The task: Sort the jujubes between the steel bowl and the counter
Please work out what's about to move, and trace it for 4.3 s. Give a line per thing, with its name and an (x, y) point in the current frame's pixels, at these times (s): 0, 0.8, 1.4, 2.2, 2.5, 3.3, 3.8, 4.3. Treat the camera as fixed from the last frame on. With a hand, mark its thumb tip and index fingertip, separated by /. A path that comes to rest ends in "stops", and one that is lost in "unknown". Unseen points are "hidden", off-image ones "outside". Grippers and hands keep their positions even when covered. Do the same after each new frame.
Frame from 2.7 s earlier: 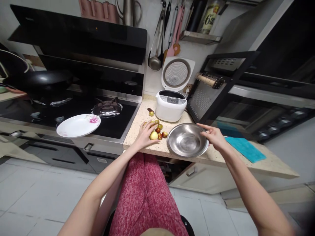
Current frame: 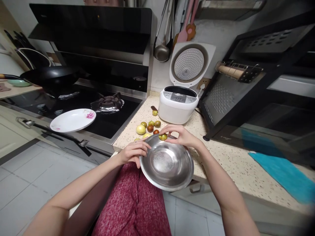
steel bowl: (166, 162) (166, 162) (165, 162) (157, 166) (158, 167) (172, 153) stops
green-brown jujube: (163, 137) (161, 148) (165, 154) stops
yellow jujube with brown patches: hidden hidden hidden (165, 137) (165, 136) (171, 137) (171, 141) (170, 142)
left hand: (143, 168)/(145, 158) (143, 170)/(146, 158) (143, 170)/(146, 158) (130, 173)/(136, 161) (133, 175)/(138, 161) (153, 168)/(157, 155) (141, 147)/(140, 138) (140, 144)/(139, 137)
right hand: (164, 141)/(159, 135) (164, 152)/(158, 148) (162, 147)/(155, 142) (165, 140)/(159, 135) (166, 139)/(160, 135) (173, 143)/(169, 137) (172, 144)/(170, 141) (171, 144)/(167, 141)

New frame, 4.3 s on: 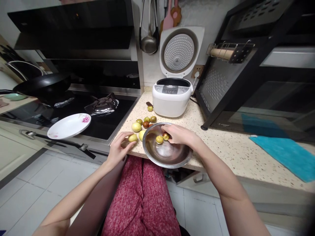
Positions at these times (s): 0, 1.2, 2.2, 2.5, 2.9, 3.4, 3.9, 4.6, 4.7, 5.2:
pale green jujube: (132, 138) (151, 138) (158, 140) (154, 138) stops
red and yellow jujube: (150, 108) (150, 108) (150, 108) (150, 108) (150, 108) (150, 107) (149, 109) (152, 124) (152, 126) (157, 129)
left hand: (136, 142)/(134, 135) (154, 143)/(150, 135) (152, 160)/(158, 160) (148, 154)/(155, 149) (140, 118)/(144, 115) (151, 109)/(153, 106) (150, 111)/(152, 108) (153, 128)/(157, 122) (153, 130)/(158, 125) (156, 137)/(161, 134)
right hand: (168, 137)/(163, 135) (155, 140)/(149, 136) (162, 142)/(157, 139) (160, 136)/(156, 132) (160, 131)/(157, 130) (160, 130)/(158, 131) (160, 130)/(158, 131) (163, 132)/(157, 134) (161, 132)/(157, 132) (158, 138)/(155, 131)

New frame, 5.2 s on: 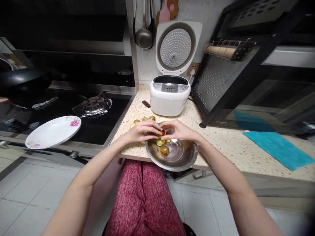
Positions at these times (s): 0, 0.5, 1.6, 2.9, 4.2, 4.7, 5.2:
steel bowl: (171, 148) (171, 148) (174, 144) (182, 148) (178, 145) stops
red and yellow jujube: (162, 132) (177, 138) (179, 143) stops
dark red jujube: hidden hidden hidden (151, 122) (165, 138) (167, 140) (159, 134)
left hand: (158, 139)/(164, 136) (148, 128)/(152, 132) (151, 126)/(154, 125) (152, 127)/(156, 121) (150, 122)/(153, 121) (150, 129)/(154, 127) (153, 132)/(156, 131)
right hand: (161, 141)/(156, 132) (177, 144)/(173, 139) (167, 130)/(161, 125) (167, 129)/(160, 127) (166, 144)/(162, 139) (167, 144)/(164, 140) (173, 124)/(165, 124)

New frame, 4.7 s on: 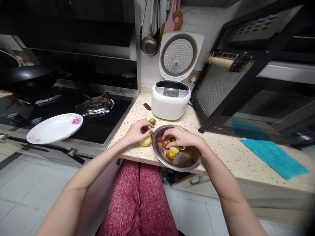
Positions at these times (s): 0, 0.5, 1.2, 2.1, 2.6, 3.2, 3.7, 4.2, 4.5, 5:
steel bowl: (177, 148) (177, 147) (180, 144) (169, 142) stops
dark red jujube: (166, 142) (158, 137) stops
red-brown jujube: hidden hidden (153, 135) (156, 131) (158, 134) (164, 150) stops
yellow-green jujube: hidden (138, 123) (138, 123) (138, 123) (138, 123) (138, 123) (138, 123) (138, 124) (136, 123) (132, 120)
left hand: (150, 131)/(154, 130) (153, 134)/(156, 133) (154, 138)/(155, 133) (156, 135)/(159, 127) (157, 138)/(161, 131) (138, 117)/(143, 118) (137, 119)/(143, 119) (129, 126)/(141, 124) (127, 125)/(139, 122) (125, 126)/(136, 125)
right hand: (166, 146)/(163, 142) (173, 127)/(165, 127) (180, 125)/(173, 124) (162, 130)/(157, 126) (157, 138)/(156, 131) (168, 151)/(162, 150) (163, 151)/(161, 147) (160, 142)/(159, 141) stops

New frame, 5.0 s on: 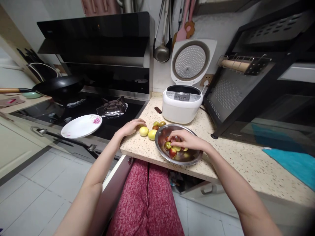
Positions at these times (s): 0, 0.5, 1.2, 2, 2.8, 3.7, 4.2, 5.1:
steel bowl: (178, 145) (178, 145) (178, 145) (178, 144) (172, 150) stops
yellow-green jujube: (144, 122) (140, 118) (181, 139) (182, 154) (172, 161) stops
mottled olive jujube: (162, 124) (162, 124) (162, 124) (162, 124) (162, 124) (166, 120) (170, 137) (170, 139)
left hand: (137, 128)/(147, 127) (142, 121)/(145, 118) (167, 146)/(175, 141) (159, 157)/(169, 154) (148, 146)/(159, 148) (150, 146)/(159, 148) stops
right hand: (169, 145)/(168, 143) (169, 141)/(168, 141) (169, 149)/(166, 138) (182, 160)/(177, 155) (173, 120)/(171, 120) (166, 124)/(165, 119) (171, 142)/(166, 137) (172, 142)/(165, 140)

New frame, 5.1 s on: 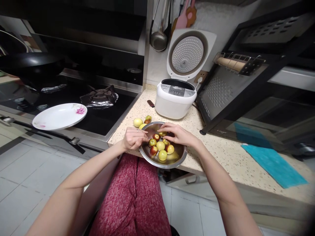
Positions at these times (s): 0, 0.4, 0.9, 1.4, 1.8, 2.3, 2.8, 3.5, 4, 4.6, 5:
small green jujube: (148, 118) (148, 118) (148, 118) (149, 118) (159, 115) (169, 132) (170, 136) (166, 139) stops
right hand: (163, 137)/(157, 134) (163, 138)/(156, 136) (158, 118)/(154, 118) (150, 121)/(145, 118) (160, 119)/(158, 114) (171, 135)/(168, 132) (172, 137)/(168, 137) (167, 141)/(164, 140) (163, 124)/(162, 126) (149, 124)/(144, 122) (151, 120)/(148, 119)

